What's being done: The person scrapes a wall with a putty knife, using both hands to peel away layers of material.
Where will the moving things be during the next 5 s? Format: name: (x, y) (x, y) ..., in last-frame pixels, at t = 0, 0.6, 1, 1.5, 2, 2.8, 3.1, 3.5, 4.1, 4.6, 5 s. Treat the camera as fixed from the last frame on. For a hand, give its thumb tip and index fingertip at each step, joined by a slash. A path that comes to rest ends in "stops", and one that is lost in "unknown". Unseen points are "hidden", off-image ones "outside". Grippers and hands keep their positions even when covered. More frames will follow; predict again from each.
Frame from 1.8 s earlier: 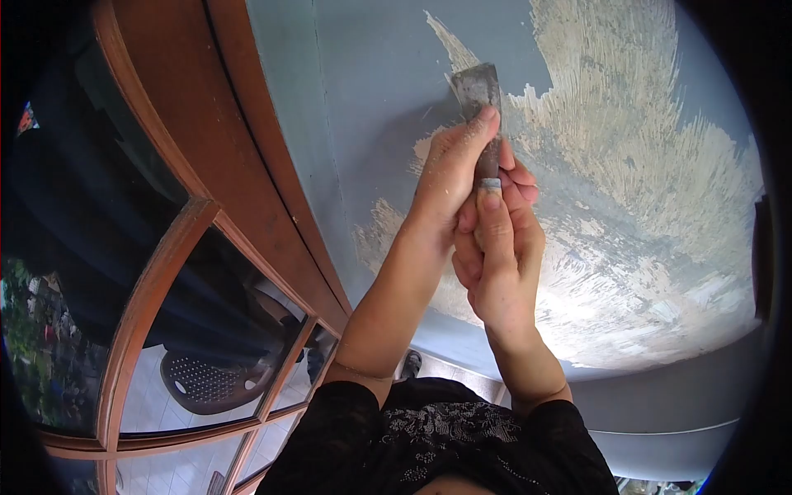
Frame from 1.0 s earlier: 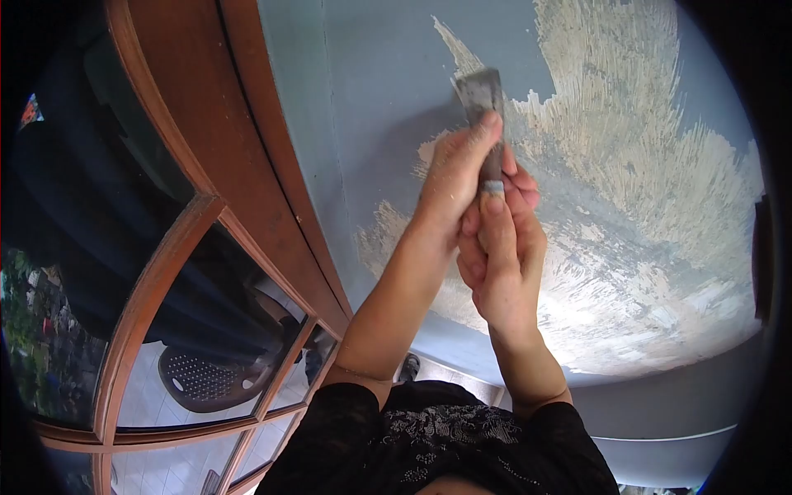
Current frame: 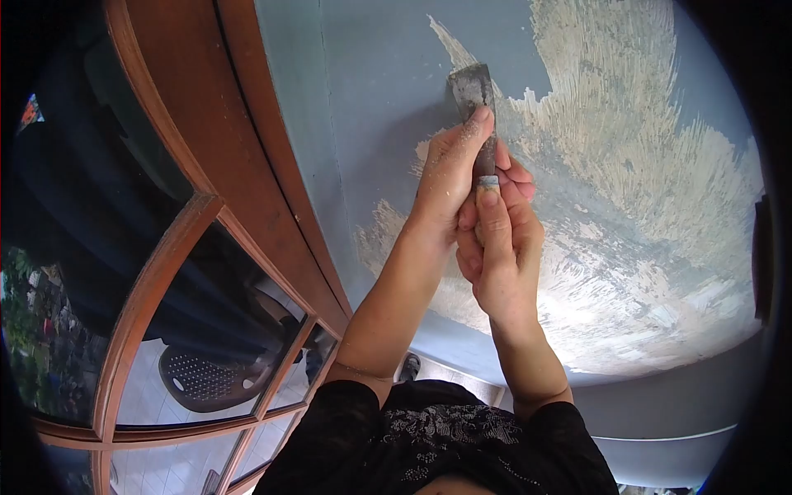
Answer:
metal putty knife with wooden handle: (484, 144) (501, 187) (489, 144) (475, 125) (480, 154) (481, 119) (483, 138) (479, 110) (477, 113) (483, 128) (478, 114)
left hand: (483, 110)/(503, 163) (503, 146)/(515, 200) (483, 108)/(505, 164) (474, 86)/(495, 147) (483, 109)/(499, 171) (476, 80)/(501, 142) (484, 95)/(505, 158) (468, 69)/(496, 130) (468, 67)/(497, 131) (480, 86)/(505, 150) (474, 75)/(495, 138)
right hand: (495, 193)/(474, 208) (506, 229)/(485, 227) (497, 191)/(476, 208) (480, 176)/(462, 190) (480, 197)/(457, 192) (487, 168)/(465, 184) (487, 181)/(468, 196) (485, 165)/(464, 180) (485, 159)/(466, 180) (492, 178)/(471, 196) (484, 170)/(466, 170)

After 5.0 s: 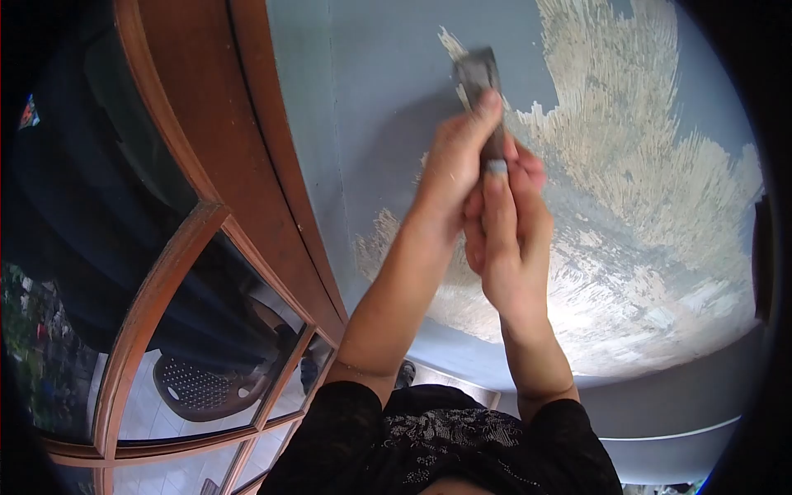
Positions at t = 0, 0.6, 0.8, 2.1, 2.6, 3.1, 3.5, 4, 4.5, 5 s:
metal putty knife with wooden handle: (490, 127) (497, 150) (477, 107) (487, 97) (503, 125) (503, 131) (498, 118) (507, 136) (487, 105) (498, 132)
left hand: (488, 89)/(506, 151) (492, 104)/(507, 163) (469, 72)/(499, 135) (474, 57)/(507, 116) (492, 85)/(525, 146) (493, 92)/(524, 150) (483, 78)/(518, 133) (498, 96)/(528, 152) (472, 67)/(510, 122) (488, 89)/(519, 146)
right hand: (496, 183)/(476, 182) (499, 202)/(478, 197) (486, 173)/(470, 170) (505, 150)/(483, 159) (522, 176)/(500, 164) (522, 178)/(499, 185) (520, 171)/(495, 177) (524, 180)/(498, 174) (507, 155)/(486, 133) (518, 181)/(492, 159)

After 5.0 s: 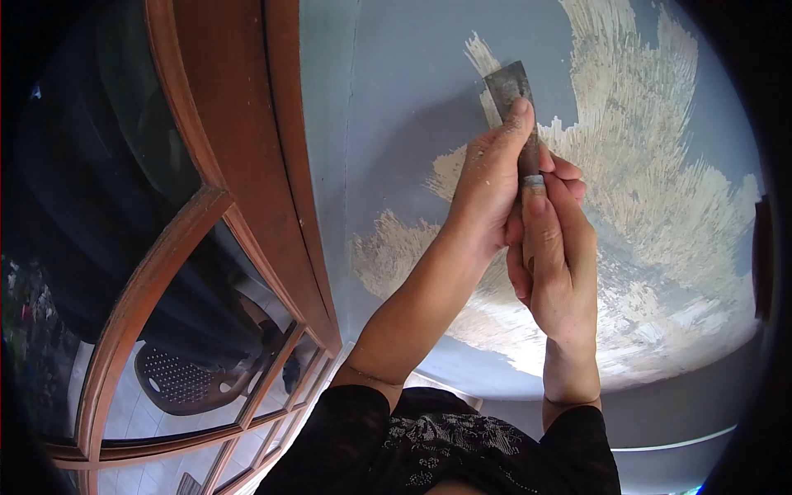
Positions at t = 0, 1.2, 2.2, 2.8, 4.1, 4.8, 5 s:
metal putty knife with wooden handle: (526, 142) (519, 106) (519, 145) (519, 146) (517, 153) (538, 165) (527, 130)
left hand: (520, 99)/(542, 158) (496, 65)/(535, 122) (505, 105)/(533, 166) (506, 103)/(533, 166) (509, 105)/(525, 164) (524, 116)/(549, 178) (516, 88)/(538, 144)
right hand: (544, 193)/(517, 169) (536, 154)/(507, 155) (527, 207)/(511, 172) (520, 209)/(515, 170) (517, 210)/(513, 171) (546, 225)/(530, 185) (538, 194)/(518, 157)

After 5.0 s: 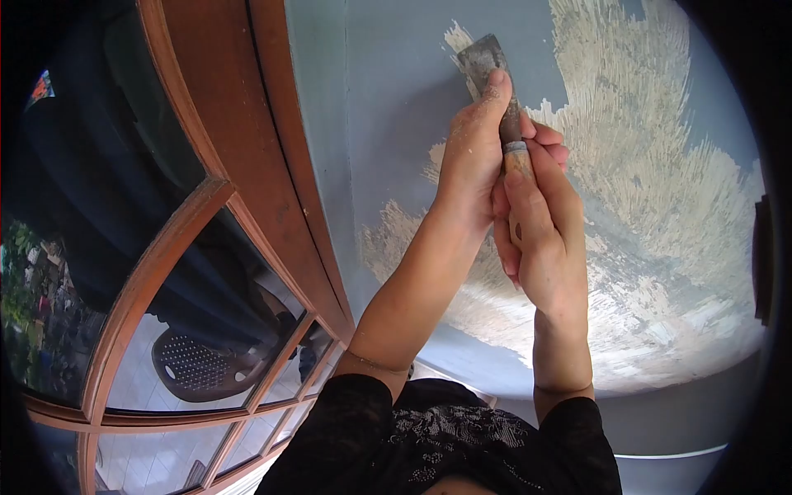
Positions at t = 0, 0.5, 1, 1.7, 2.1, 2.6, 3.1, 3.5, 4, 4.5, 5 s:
metal putty knife with wooden handle: (506, 111) (514, 142) (494, 105) (479, 224) (469, 213) (463, 202) (463, 212) stops
left hand: (491, 70)/(522, 126) (502, 99)/(530, 159) (475, 69)/(515, 126) (485, 186)/(496, 222) (488, 177)/(483, 225) (479, 171)/(476, 216) (476, 182)/(471, 227) (476, 182)/(475, 223) (478, 183)/(478, 226) stops
right hand: (518, 175)/(500, 139) (522, 195)/(503, 172) (505, 167)/(491, 145) (460, 256)/(456, 239) (445, 246)/(465, 214) (434, 236)/(471, 205) (448, 236)/(455, 212) (452, 237)/(456, 213) (448, 239)/(455, 214) (451, 235)/(475, 209) (455, 235)/(478, 207)

